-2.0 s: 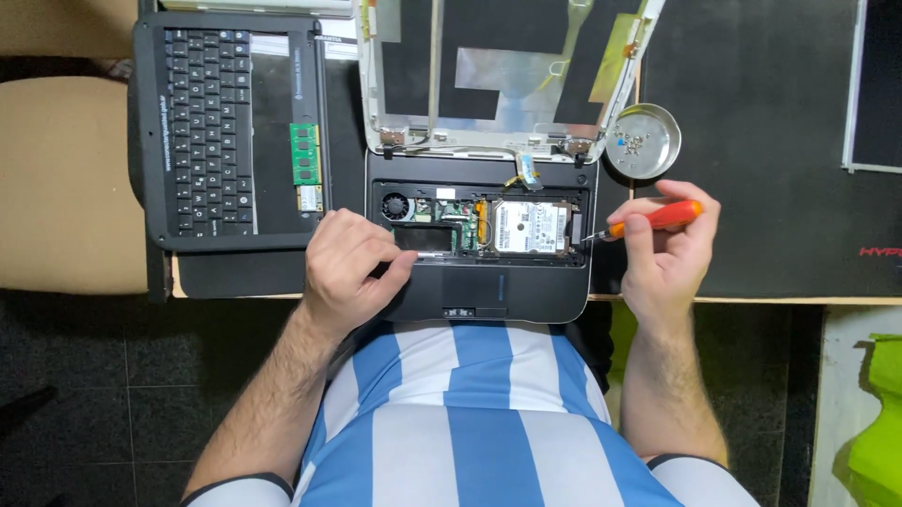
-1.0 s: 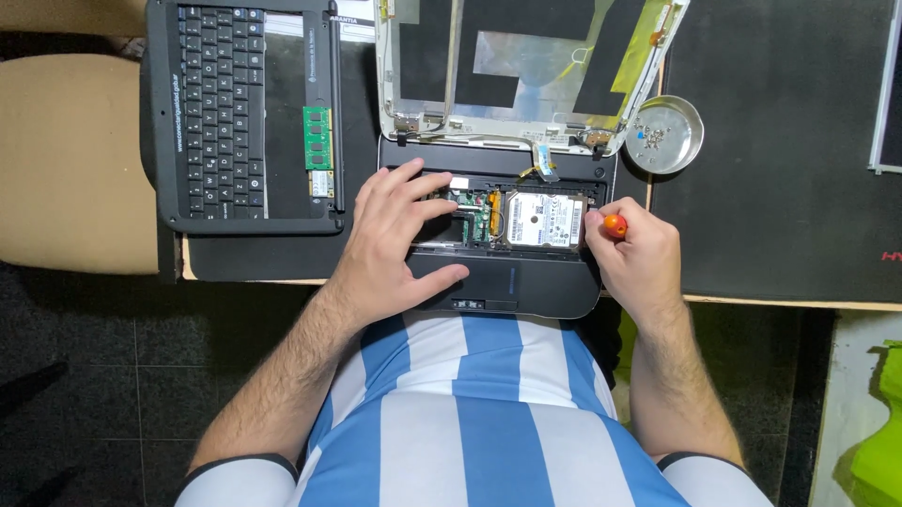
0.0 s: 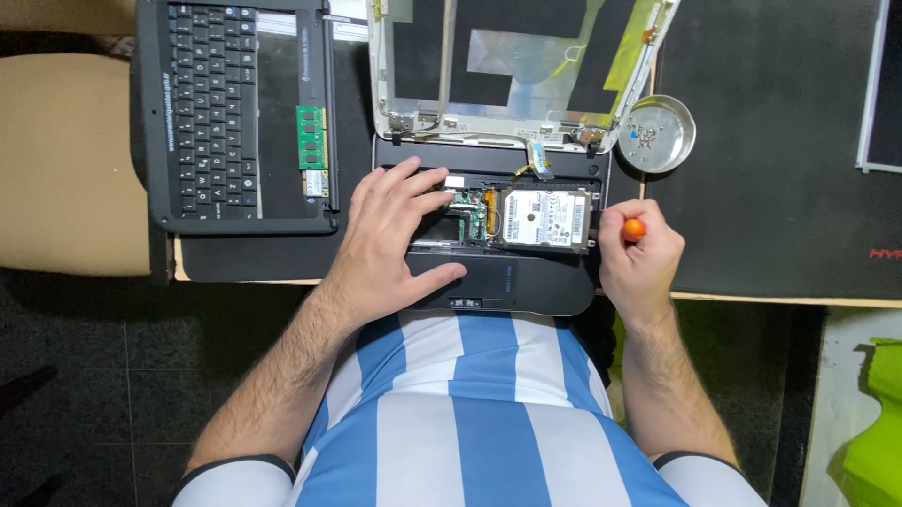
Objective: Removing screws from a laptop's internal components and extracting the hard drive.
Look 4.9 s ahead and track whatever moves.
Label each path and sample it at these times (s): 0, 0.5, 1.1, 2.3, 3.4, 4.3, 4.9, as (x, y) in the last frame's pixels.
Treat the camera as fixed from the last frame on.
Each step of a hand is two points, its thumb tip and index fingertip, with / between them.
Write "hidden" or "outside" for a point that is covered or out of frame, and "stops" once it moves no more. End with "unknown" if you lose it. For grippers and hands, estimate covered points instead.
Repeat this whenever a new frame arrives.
orange-handled screwdriver: (631, 230) (696, 227) (597, 232) (664, 211) stops
laptop hard drive: (545, 218) (588, 222) (480, 256) (264, 156) (262, 159) stops
green RAM stick: (311, 137) (311, 137) (311, 137) (311, 137) (311, 137) (313, 147) (243, 167)
left hand: (467, 270)/(452, 198) (465, 264)/(446, 193) (476, 290)/(448, 216) (350, 224)/(276, 163) (286, 199)/(271, 174) (316, 173)/(309, 121) (263, 200)/(238, 135)
right hand: (614, 207)/(609, 225) (678, 201)/(668, 216) (583, 219)/(576, 231) (651, 183)/(646, 202) stops

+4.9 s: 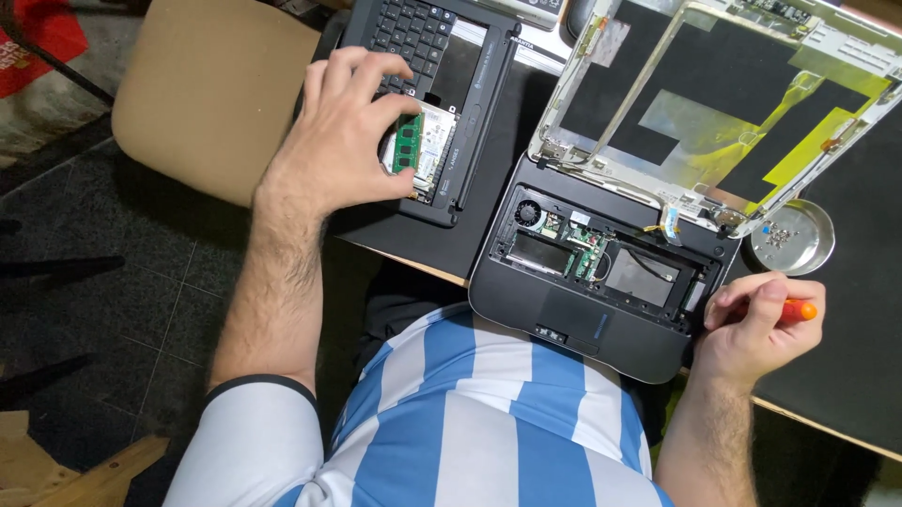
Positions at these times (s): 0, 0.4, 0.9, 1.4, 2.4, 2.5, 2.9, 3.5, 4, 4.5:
orange-handled screwdriver: (786, 310) (789, 309) (788, 308) (787, 310) (798, 309) (788, 318) (704, 363) (629, 328) (620, 329) (628, 328)
left hand: (412, 177)/(415, 116) (401, 168)/(420, 115) (430, 176)/(429, 160) (434, 162)/(435, 142) (533, 237)/(541, 191) (529, 233)/(538, 178) (497, 325)/(514, 217) (492, 326)/(489, 235) (497, 333)/(488, 246) (495, 332)/(486, 248)
right hand: (781, 281)/(766, 295) (780, 278)/(768, 296) (778, 279)/(765, 295) (778, 279)/(760, 294) (792, 290)/(768, 296) (769, 291)/(759, 306) (620, 382)/(693, 363) (603, 367)/(642, 332) (609, 362)/(637, 323) (613, 369)/(647, 323)

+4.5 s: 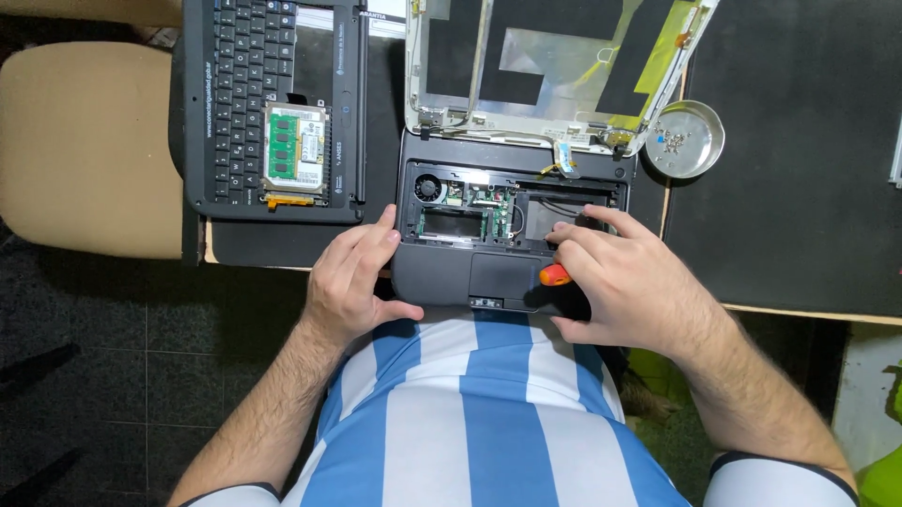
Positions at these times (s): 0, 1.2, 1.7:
orange-handled screwdriver: (557, 275) (581, 279) (582, 290)
left hand: (428, 317)/(395, 237) (391, 267)/(381, 212) (392, 265)/(390, 212)
right hand: (554, 317)/(571, 266) (563, 326)/(585, 290) (560, 345)/(584, 301)

